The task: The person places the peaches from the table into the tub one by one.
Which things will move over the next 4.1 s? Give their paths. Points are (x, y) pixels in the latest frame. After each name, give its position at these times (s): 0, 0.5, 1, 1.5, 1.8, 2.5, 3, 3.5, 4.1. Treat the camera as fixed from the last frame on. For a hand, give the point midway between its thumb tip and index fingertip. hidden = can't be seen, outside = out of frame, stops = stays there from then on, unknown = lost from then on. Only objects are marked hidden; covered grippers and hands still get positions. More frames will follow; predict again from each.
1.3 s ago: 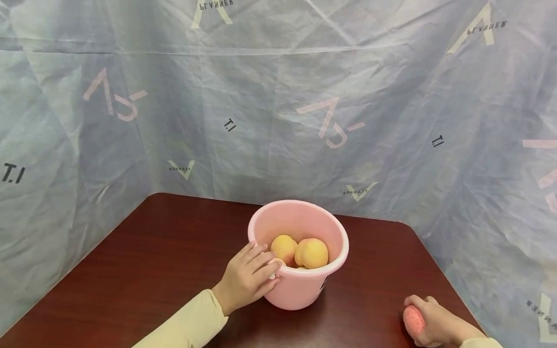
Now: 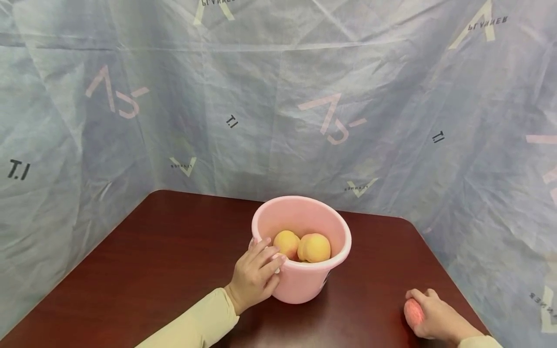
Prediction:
pink-red peach: (417, 314) (414, 306) (409, 295) (406, 288) (403, 283) (396, 265) (388, 257) (379, 253) (367, 247)
right hand: (410, 316) (412, 307) (407, 297) (403, 291) (402, 285) (394, 267) (384, 261) (374, 257) (360, 250)

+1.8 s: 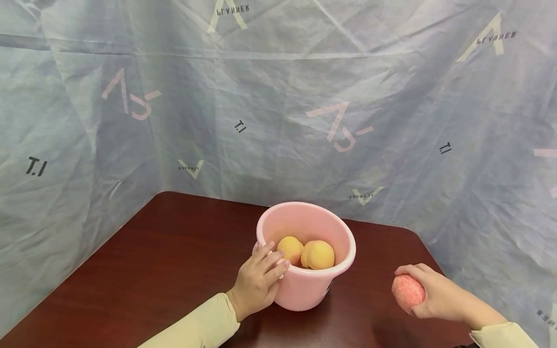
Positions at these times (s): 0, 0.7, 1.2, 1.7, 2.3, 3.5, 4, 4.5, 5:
pink-red peach: (408, 292) (401, 273) (393, 265) (384, 261) (372, 254) (338, 246) (328, 241) (323, 234) (302, 263)
right hand: (406, 294) (399, 276) (390, 269) (379, 265) (365, 258) (336, 249) (327, 244) (319, 234) (329, 232)

